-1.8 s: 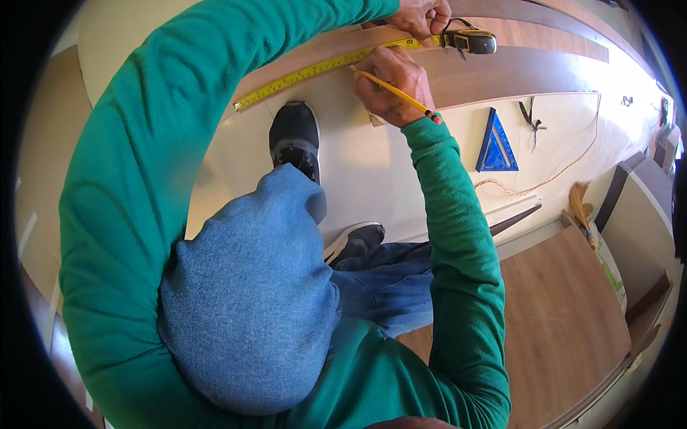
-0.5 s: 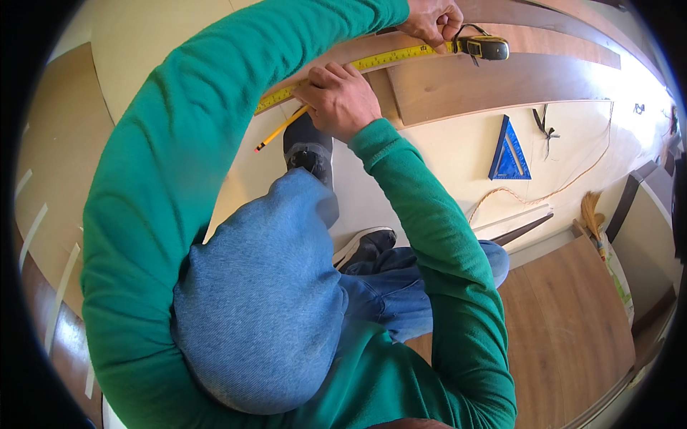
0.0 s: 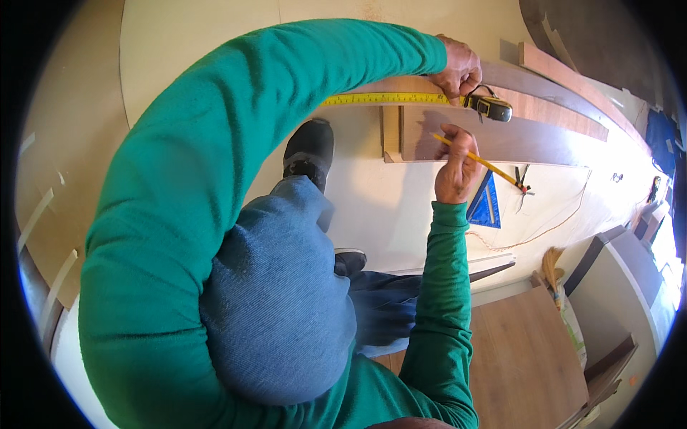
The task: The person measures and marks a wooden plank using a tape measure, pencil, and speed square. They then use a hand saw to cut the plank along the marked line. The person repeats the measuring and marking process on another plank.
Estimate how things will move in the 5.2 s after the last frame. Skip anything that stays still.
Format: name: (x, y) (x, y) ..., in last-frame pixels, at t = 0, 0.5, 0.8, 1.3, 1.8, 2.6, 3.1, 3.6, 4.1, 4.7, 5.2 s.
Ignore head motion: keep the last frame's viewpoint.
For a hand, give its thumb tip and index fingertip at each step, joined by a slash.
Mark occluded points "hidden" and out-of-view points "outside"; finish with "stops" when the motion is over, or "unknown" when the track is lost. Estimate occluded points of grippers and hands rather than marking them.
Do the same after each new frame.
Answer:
yellow and black tape measure: (492, 108) (491, 108) (491, 108) (491, 107) (492, 108) (491, 107) (492, 108) (493, 108) (480, 160) (437, 244) (437, 244)
yellow pencil: (481, 162) (430, 141) (427, 138) (423, 137) (425, 136) (425, 133) (471, 168) (510, 138) (492, 152) (485, 216) (502, 217)
blue speed square: (486, 208) (486, 208) (486, 208) (486, 208) (486, 208) (486, 208) (486, 208) (486, 208) (486, 208) (487, 206) (506, 212)
left hand: (453, 108)/(456, 92) (454, 106)/(458, 92) (453, 106)/(458, 91) (452, 107)/(457, 91) (451, 106)/(456, 91) (452, 105)/(457, 92) (451, 97)/(456, 90) (445, 89)/(452, 88) (408, 52)/(409, 33) (336, 71)/(334, 53) (357, 94)/(355, 72)
right hand: (455, 135)/(440, 129) (400, 120)/(403, 114) (398, 120)/(400, 114) (395, 118)/(399, 112) (394, 116)/(399, 113) (393, 116)/(400, 113) (434, 151)/(433, 153) (499, 137)/(510, 127) (469, 166)/(488, 153) (463, 221)/(470, 220) (485, 222)/(491, 227)

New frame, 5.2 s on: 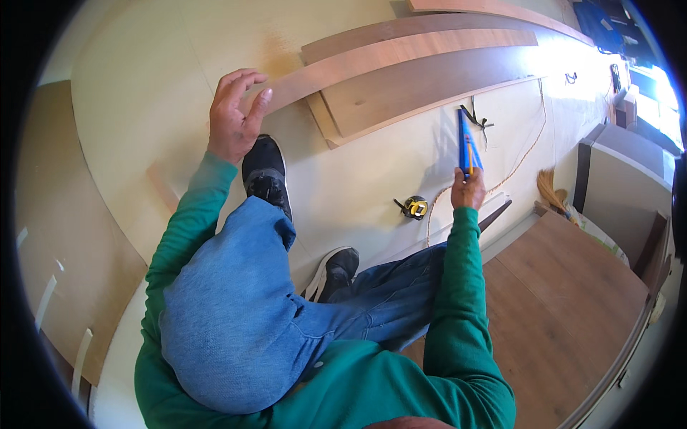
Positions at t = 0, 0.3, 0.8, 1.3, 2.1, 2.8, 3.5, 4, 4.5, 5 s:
yellow pencil: (470, 158) (437, 177) (281, 144) (344, 110) (405, 100) (385, 98) stops
blue speed square: (468, 148) (441, 123) (276, 93) (286, 81) (258, 90) (263, 80) (263, 77) stops
left hand: (270, 94)/(262, 77) (334, 145)/(346, 86) (276, 138)/(265, 67) (281, 120)/(273, 68) (261, 124)/(245, 78) (265, 116)/(254, 73) stops
right hand: (457, 169)/(465, 172) (439, 164)/(446, 164) (309, 131)/(300, 124) (328, 113)/(330, 113) (385, 107)/(386, 107) (375, 109)/(379, 109) stops

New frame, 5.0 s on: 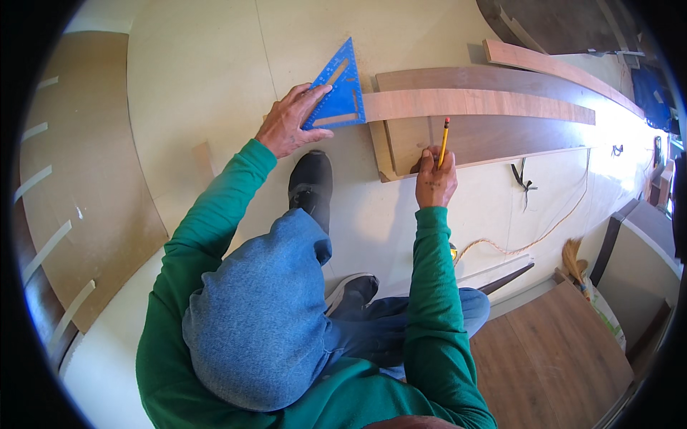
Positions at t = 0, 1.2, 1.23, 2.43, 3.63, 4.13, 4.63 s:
yellow pencil: (443, 144) (393, 130) (393, 130) (394, 141) (507, 235) (509, 203) (485, 202)
blue speed square: (340, 95) hidden hidden (341, 95) (496, 212) (488, 190) (488, 190)
right hand: (430, 152)/(432, 152) (377, 117)/(378, 104) (377, 117)/(377, 104) (381, 129)/(379, 123) (499, 226)/(496, 226) (499, 205)/(502, 206) (491, 216)/(501, 211)

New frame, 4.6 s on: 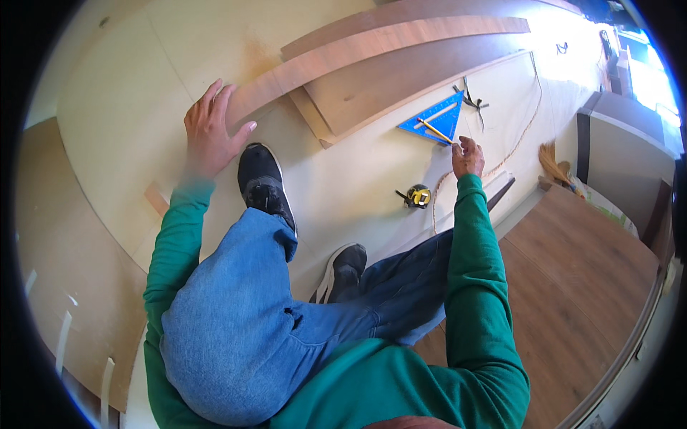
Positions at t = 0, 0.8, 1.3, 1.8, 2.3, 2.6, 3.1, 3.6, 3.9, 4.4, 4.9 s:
narrow light wooden plank: (352, 49) (336, 47) (375, 38) (369, 49) (353, 52) stops
hand saw with wooden handle: (489, 207) (489, 207) (489, 207) (485, 272) (583, 189) (327, 115) (304, 119) (299, 126) (311, 148) (309, 149) (306, 140)
left hand: (244, 120)/(230, 86) (252, 122)/(240, 90) (261, 120)/(244, 88) (271, 116)/(254, 79) (265, 88)/(255, 88) (269, 82)/(254, 107) stops
right hand: (452, 146)/(460, 138) (425, 256)/(430, 257) (434, 259)/(440, 258) (466, 274)/(475, 270) (493, 253)/(498, 244) (370, 208)/(374, 176) (351, 203)/(352, 172) (350, 208)/(352, 179) (375, 238)/(377, 210) (372, 238)/(375, 211) (369, 225)/(371, 201)

